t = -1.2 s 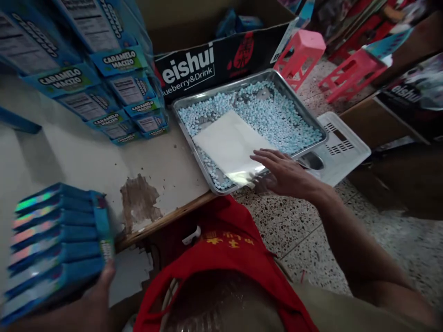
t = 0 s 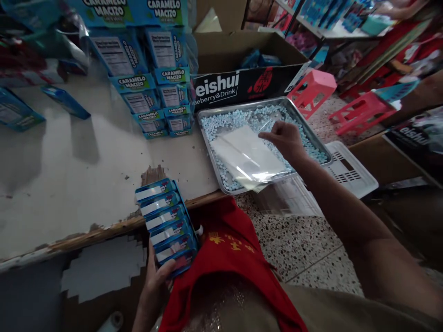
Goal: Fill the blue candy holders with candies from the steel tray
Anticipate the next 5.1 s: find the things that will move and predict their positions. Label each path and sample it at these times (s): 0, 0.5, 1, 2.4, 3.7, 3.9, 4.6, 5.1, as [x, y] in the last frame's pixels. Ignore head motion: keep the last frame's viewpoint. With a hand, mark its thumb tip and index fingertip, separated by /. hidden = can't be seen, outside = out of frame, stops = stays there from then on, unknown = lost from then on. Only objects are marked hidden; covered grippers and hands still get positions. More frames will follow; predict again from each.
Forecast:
blue display tray of candy boxes: [167, 226] [174, 235] [174, 235] [164, 231] [169, 232] [166, 232] [171, 231] [164, 210]
clear plastic bag: [251, 155] [175, 153] [166, 170] [144, 165] [150, 176] [148, 180] [158, 206] [162, 203]
left hand: [175, 253]/[162, 228] [148, 262]/[155, 237] [139, 177]/[138, 178] [126, 200]/[129, 204] [142, 216]/[145, 221] [144, 221]/[149, 222] [167, 257]/[171, 255] [159, 241]/[163, 246]
right hand: [261, 126]/[282, 133] [161, 163]/[162, 160] [151, 178]/[151, 174] [172, 183]/[171, 187] [180, 201]/[179, 210] [182, 207]/[181, 215] [201, 227]/[207, 237] [194, 225]/[182, 211]

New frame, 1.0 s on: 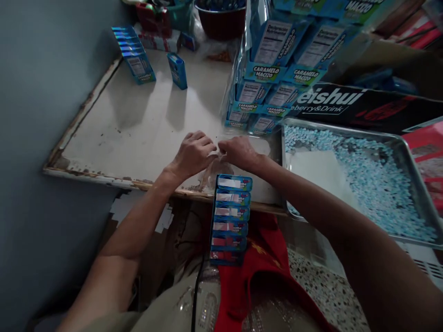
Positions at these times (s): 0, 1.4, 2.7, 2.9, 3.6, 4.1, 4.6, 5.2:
blue display tray of candy boxes: [230, 219] [229, 212] [227, 214] [223, 212] [224, 213] [231, 192] [232, 181] [234, 172]
clear plastic bag: [235, 155] [234, 144] [229, 156] [226, 158] [223, 185] [232, 185] [232, 178] [234, 172]
left hand: [217, 152]/[214, 152] [213, 169]/[213, 174] [205, 187]/[204, 192] [207, 192]/[207, 195] [214, 234]/[215, 233] [217, 217]/[215, 222] [235, 221]/[221, 191] [231, 210]/[221, 193]
right hand: [222, 157]/[221, 153] [253, 172]/[249, 175] [253, 192]/[248, 200] [251, 199]/[247, 205] [255, 225]/[259, 238] [252, 221]/[247, 202] [239, 222]/[241, 190] [242, 210]/[244, 192]

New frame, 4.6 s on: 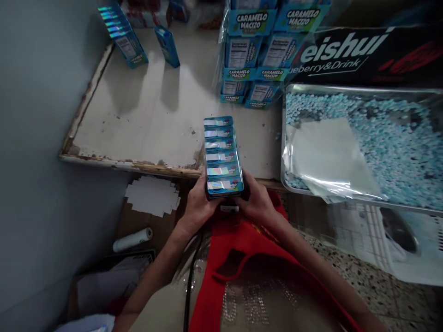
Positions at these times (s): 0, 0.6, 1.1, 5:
blue display tray of candy boxes: [222, 157] [224, 147] [186, 70] [186, 70]
clear plastic bag: [222, 154] [224, 147] [187, 70] [187, 70]
left hand: [227, 195]/[212, 167] [223, 185]/[213, 170] [221, 194]/[195, 166] unknown
right hand: [232, 197]/[233, 165] [233, 185]/[237, 168] [237, 191]/[247, 162] [325, 173]/[318, 174]

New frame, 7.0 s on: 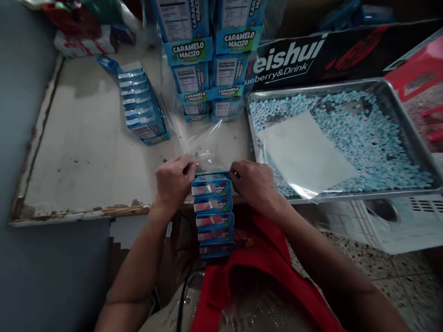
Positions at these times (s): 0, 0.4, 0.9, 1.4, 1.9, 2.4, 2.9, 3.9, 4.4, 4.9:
clear plastic bag: [210, 145] [208, 145] [209, 144] [208, 148] [207, 143] [209, 149] [205, 151] [218, 147] [220, 141] [215, 144]
left hand: [195, 164]/[196, 167] [191, 176]/[190, 181] [197, 159]/[198, 161] [196, 169]/[203, 161] [204, 162]/[207, 163] [195, 172]/[196, 176] [190, 179]/[194, 177] [193, 186]/[199, 187] [197, 196]/[203, 192] [192, 199]/[193, 199]
right hand: [234, 171]/[234, 176] [231, 169]/[230, 172] [235, 166]/[230, 168] [221, 166]/[223, 170] [223, 161]/[224, 162] [231, 173]/[230, 176] [233, 172]/[233, 179] [242, 184]/[238, 193] [243, 196]/[239, 194] [238, 193]/[233, 199]

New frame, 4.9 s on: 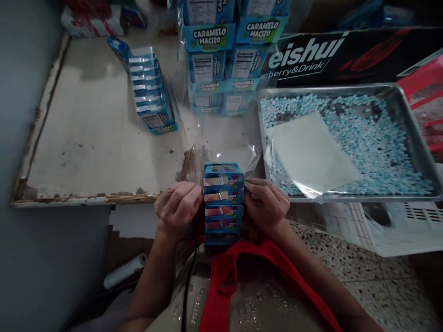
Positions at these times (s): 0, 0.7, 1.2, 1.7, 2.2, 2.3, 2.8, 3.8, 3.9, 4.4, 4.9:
blue display tray of candy boxes: [224, 205] [223, 205] [224, 203] [223, 203] [222, 207] [222, 209] [225, 222] [225, 214] [224, 214] [226, 218] [226, 220]
clear plastic bag: [227, 135] [223, 140] [228, 139] [226, 143] [221, 151] [220, 157] [226, 198] [222, 194] [221, 194] [224, 198] [223, 202]
left hand: [200, 189]/[202, 188] [201, 174]/[201, 172] [200, 178]/[203, 180] [203, 178]/[204, 179] [205, 199]/[202, 203] [207, 204]/[203, 207] [210, 248]/[208, 251] [206, 239]/[209, 241] [204, 238]/[206, 242] [210, 249]/[207, 240] [207, 248]/[210, 247]
right hand: [246, 186]/[241, 191] [244, 182]/[238, 187] [246, 183]/[243, 187] [246, 179]/[244, 182] [249, 199]/[254, 210] [250, 206]/[256, 217] [257, 249]/[267, 263] [228, 220]/[235, 227] [226, 219]/[233, 227] [229, 238]/[228, 237] [224, 241]/[226, 239]

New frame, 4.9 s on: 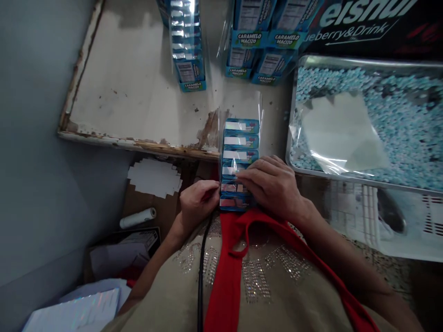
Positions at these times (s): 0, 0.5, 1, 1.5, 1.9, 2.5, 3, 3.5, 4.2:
blue display tray of candy boxes: [239, 165] [237, 166] [235, 162] [231, 148] [234, 126] [236, 116] [236, 114] [232, 119] [229, 125]
clear plastic bag: [240, 146] [236, 149] [234, 148] [233, 140] [235, 123] [237, 116] [237, 116] [232, 121] [228, 128]
left hand: [216, 190]/[219, 189] [214, 203]/[216, 202] [227, 200]/[222, 165] [230, 188]/[225, 171] [227, 165]/[220, 158] [217, 159]/[217, 161] [190, 147]/[189, 148] [226, 143]/[214, 102] [217, 58]/[215, 81]
right hand: [236, 178]/[237, 180] [250, 193]/[251, 193] [253, 199]/[252, 162] [235, 191]/[244, 158] [241, 165]/[243, 157] [255, 158]/[254, 158] [284, 148]/[274, 147] [246, 174]/[244, 151] [250, 70]/[239, 91]

